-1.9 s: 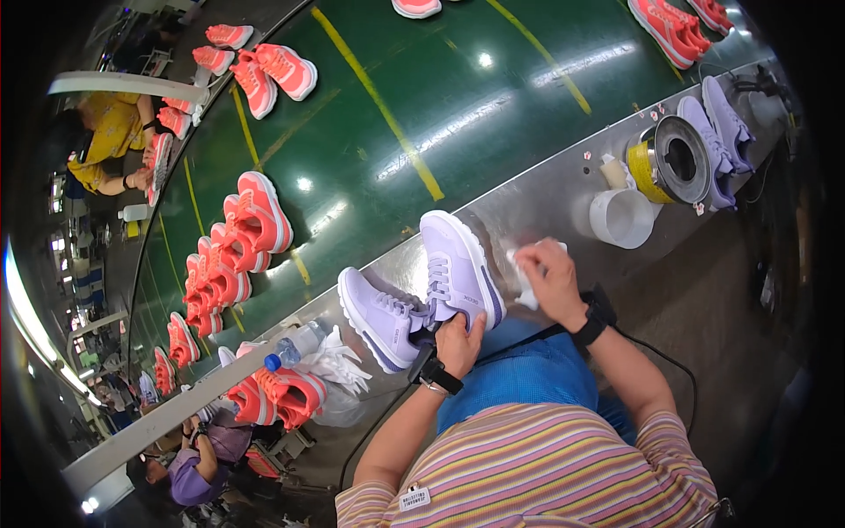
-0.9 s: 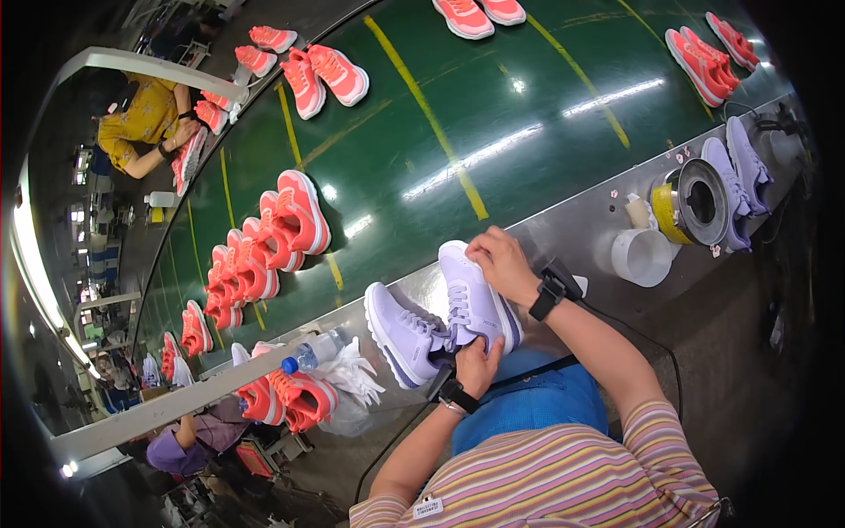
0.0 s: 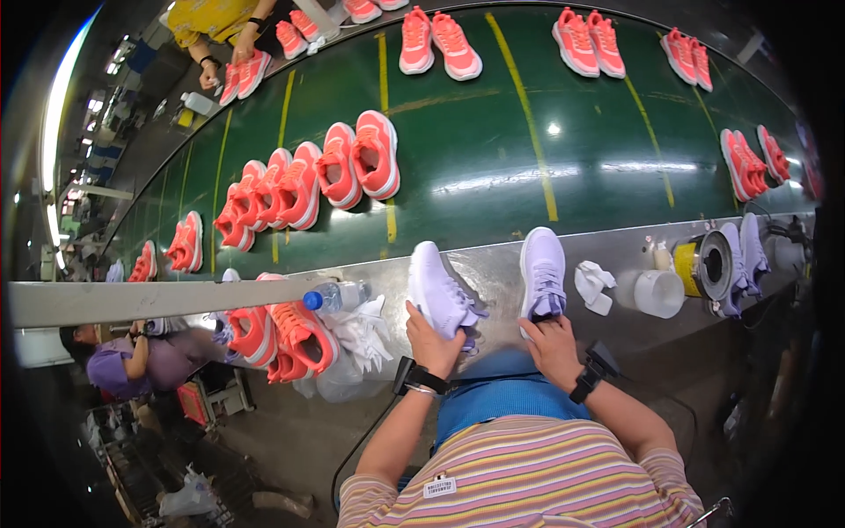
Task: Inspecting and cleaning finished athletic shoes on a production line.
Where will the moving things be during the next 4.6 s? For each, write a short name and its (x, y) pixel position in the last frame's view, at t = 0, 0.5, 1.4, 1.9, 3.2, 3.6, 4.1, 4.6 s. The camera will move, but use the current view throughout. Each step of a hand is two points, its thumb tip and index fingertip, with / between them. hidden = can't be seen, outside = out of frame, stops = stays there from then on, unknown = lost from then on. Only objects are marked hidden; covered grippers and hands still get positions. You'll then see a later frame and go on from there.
lavender sneaker: (543, 276) (532, 281) (652, 145) (655, 148) (682, 148) stops
lavender sneaker: (440, 292) (486, 274) (620, 128) (622, 139) (655, 136) stops
white cleaning cloth: (593, 284) (593, 284) (593, 284) (593, 284) (593, 284) (593, 284) (589, 273) (667, 315)
coral sneaker: (339, 165) (339, 165) (353, 151) (384, 172) (456, 312) (458, 310) (456, 305) (442, 313)
coral sneaker: (376, 154) (376, 154) (393, 143) (425, 172) (519, 313) (521, 308) (515, 301) (515, 301)
left hand: (457, 329)/(407, 303) (478, 278)/(482, 268) (405, 199)/(388, 167) (416, 228)/(405, 206) (446, 340)/(450, 320) (444, 338)/(446, 318) (460, 324)/(426, 279) (450, 326)/(422, 275)
right hand: (528, 342)/(522, 319) (505, 331)/(504, 302) (633, 170)/(636, 153) (627, 186)/(632, 167) (528, 339)/(526, 316) (530, 333)/(526, 316) (587, 281)/(591, 270) (669, 296)/(669, 292)

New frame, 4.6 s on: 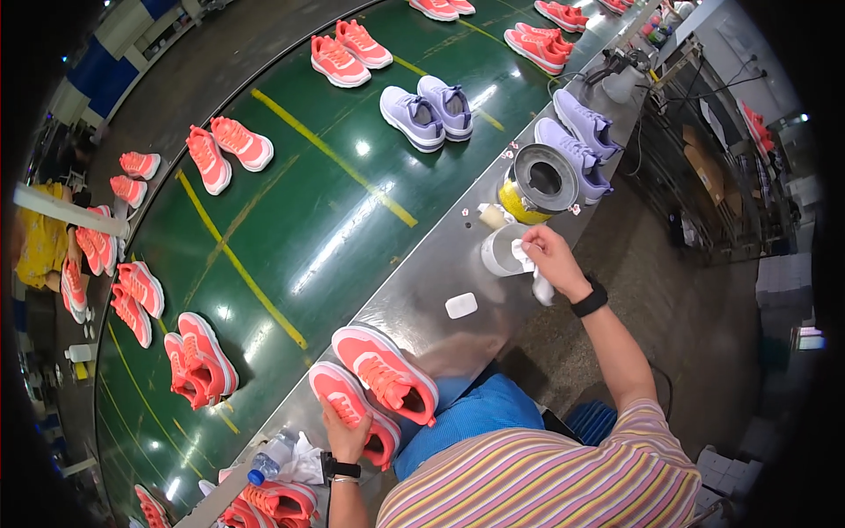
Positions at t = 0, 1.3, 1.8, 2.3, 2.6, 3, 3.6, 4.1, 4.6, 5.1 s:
white cleaning cloth: (532, 267) (377, 376) (347, 378) (359, 384) (358, 382) (355, 375) (339, 371) hidden hidden hidden
coral sneaker: (354, 412) (380, 426) stops
left hand: (369, 415)/(317, 395) (381, 442)/(340, 411) (389, 439)/(349, 410) (389, 437)/(345, 410) (388, 437)/(344, 411) (390, 437)/(345, 410) (390, 441)/(349, 413) (384, 444)/(347, 415) (380, 446)/(345, 416) (375, 445)/(341, 415)
right hand: (523, 246)/(521, 242) (381, 364)/(377, 357) (350, 385)/(353, 376) (354, 384)/(361, 377) (355, 383)/(361, 375) (352, 380)/(359, 374) (336, 371)/(343, 367) (348, 394)/(343, 393) (375, 412)/(368, 412) (367, 410)/(361, 411)

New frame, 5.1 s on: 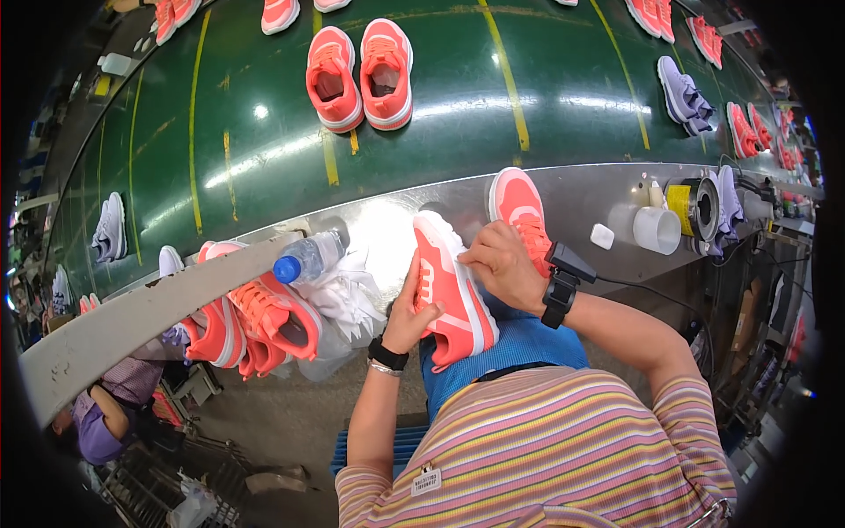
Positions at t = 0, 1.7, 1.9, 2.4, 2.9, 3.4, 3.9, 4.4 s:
white cleaning cloth: hidden (597, 288) (620, 233) (614, 215) stops
coral sneaker: (452, 290) (427, 247) (435, 244) (449, 259) (469, 255) (466, 254) (448, 251) (460, 248)
coral sneaker: (520, 227) (520, 227) (520, 227) (520, 227) (526, 246) (536, 244) (513, 235) (542, 237)
left hand: (439, 307)/(417, 254) (407, 247)/(379, 209) (425, 249)/(390, 202) (455, 271)/(417, 228) (467, 270)/(435, 221) (469, 285)/(437, 224) (460, 302)/(424, 246) (444, 299)/(442, 248)
right hand: (473, 265)/(466, 261) (591, 267)/(586, 260) (618, 225)/(615, 216) (548, 271)/(555, 221) (537, 269)/(528, 252) (545, 270)/(537, 242) (528, 268)/(532, 223) (554, 281)/(561, 235)

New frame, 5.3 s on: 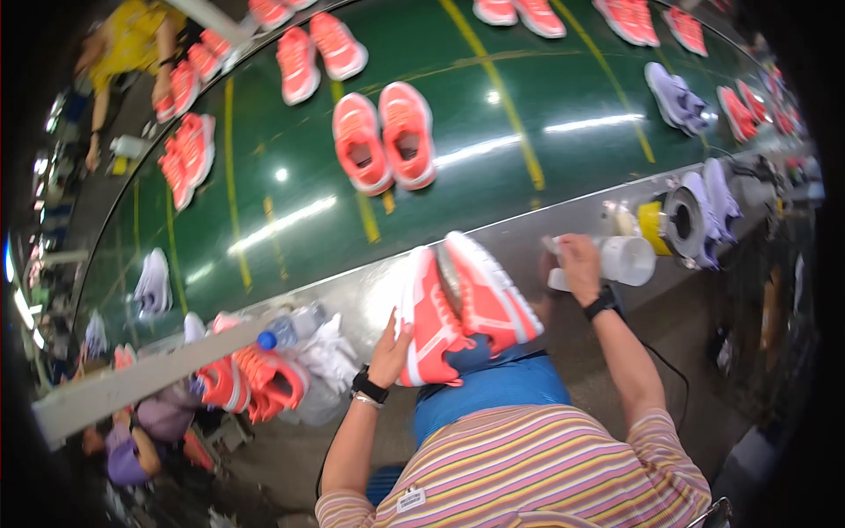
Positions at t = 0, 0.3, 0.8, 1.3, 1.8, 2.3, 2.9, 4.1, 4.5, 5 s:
white cleaning cloth: (552, 247) (453, 295) hidden hidden hidden hidden hidden (455, 362) (446, 371) (477, 350)
coral sneaker: (426, 317) (435, 352) (437, 355) (439, 358) (432, 375) (422, 423) stops
left hand: (409, 326)/(394, 307) (405, 350)/(417, 338) unknown
right hand: (561, 247)/(560, 238) (454, 293)/(453, 287) (409, 310)/(410, 308) (408, 308)/(412, 306) (422, 330)/(420, 328) (423, 381)/(419, 378) (445, 379)/(442, 376) (452, 378)/(450, 373) (444, 389)/(443, 380) (472, 365)/(469, 356)

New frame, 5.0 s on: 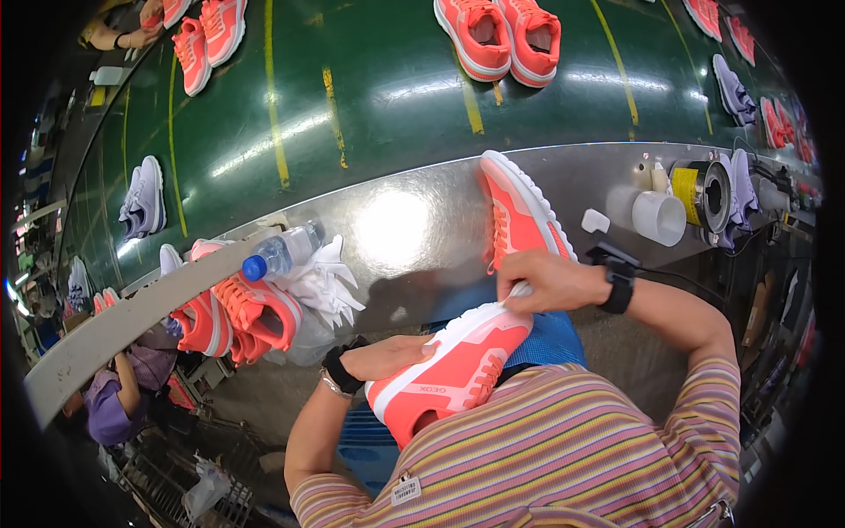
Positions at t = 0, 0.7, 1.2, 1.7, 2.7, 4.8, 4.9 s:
white cleaning cloth: (519, 290) hidden hidden hidden hidden (622, 193) (619, 191)
coral sneaker: (446, 367) (451, 371) (455, 375) (451, 373) (432, 257) (401, 224) (405, 227)
left hand: (436, 352)/(448, 344) (442, 353)/(456, 348) (452, 349)/(466, 342) (453, 352)/(466, 337) (396, 260)/(405, 234) (362, 231)/(414, 216) (368, 234)/(417, 220)
right hand: (512, 308)/(507, 297) (497, 331)/(491, 328) (512, 330)/(508, 327) (489, 322)/(487, 316) (413, 198)/(414, 192) (618, 184)/(616, 176) (617, 184)/(617, 175)

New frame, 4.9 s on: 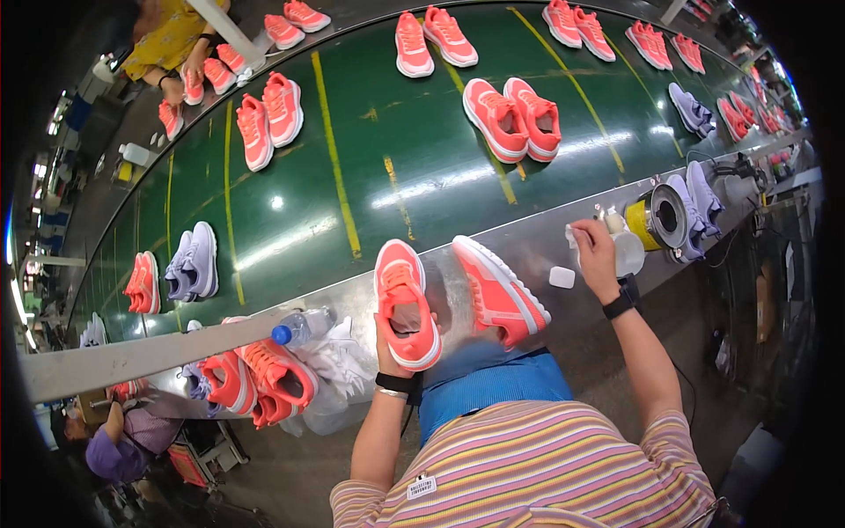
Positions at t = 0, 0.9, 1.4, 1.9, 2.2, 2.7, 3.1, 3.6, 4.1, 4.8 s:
white cleaning cloth: (572, 240) (564, 257) stops
coral sneaker: (404, 305) (419, 305) (436, 301) (442, 288) (444, 289) (591, 122) (602, 92) (559, 109) stops
coral sneaker: (499, 290) (517, 261) (522, 273) (489, 278) (498, 273) (640, 146) (630, 93) (589, 99) (589, 107) (589, 107)
coral sneaker: (494, 120) (494, 120) (494, 120) (494, 120) (494, 120) (494, 120) (493, 118) (415, 225) (416, 316) (422, 328)
coral sneaker: (532, 119) (532, 119) (532, 119) (532, 119) (532, 119) (532, 119) (513, 140) (456, 254) (470, 310) (488, 306)
left hand: (374, 312)/(413, 300) (424, 344)/(392, 307) (432, 338)/(405, 307) (445, 322)/(430, 292) (450, 327)/(433, 297) (440, 216)/(436, 186) (550, 163)/(541, 139) (470, 306)/(475, 280) (435, 376)/(409, 352) (413, 358)/(411, 337)
right hand: (571, 236)/(570, 229) (543, 272)/(522, 263) (546, 288)/(523, 277) (510, 301)/(512, 279) (493, 358)/(486, 332) (615, 192)/(603, 160) (615, 137)/(615, 121) (589, 155)/(580, 133) (493, 347)/(491, 294) (494, 321)/(483, 309)

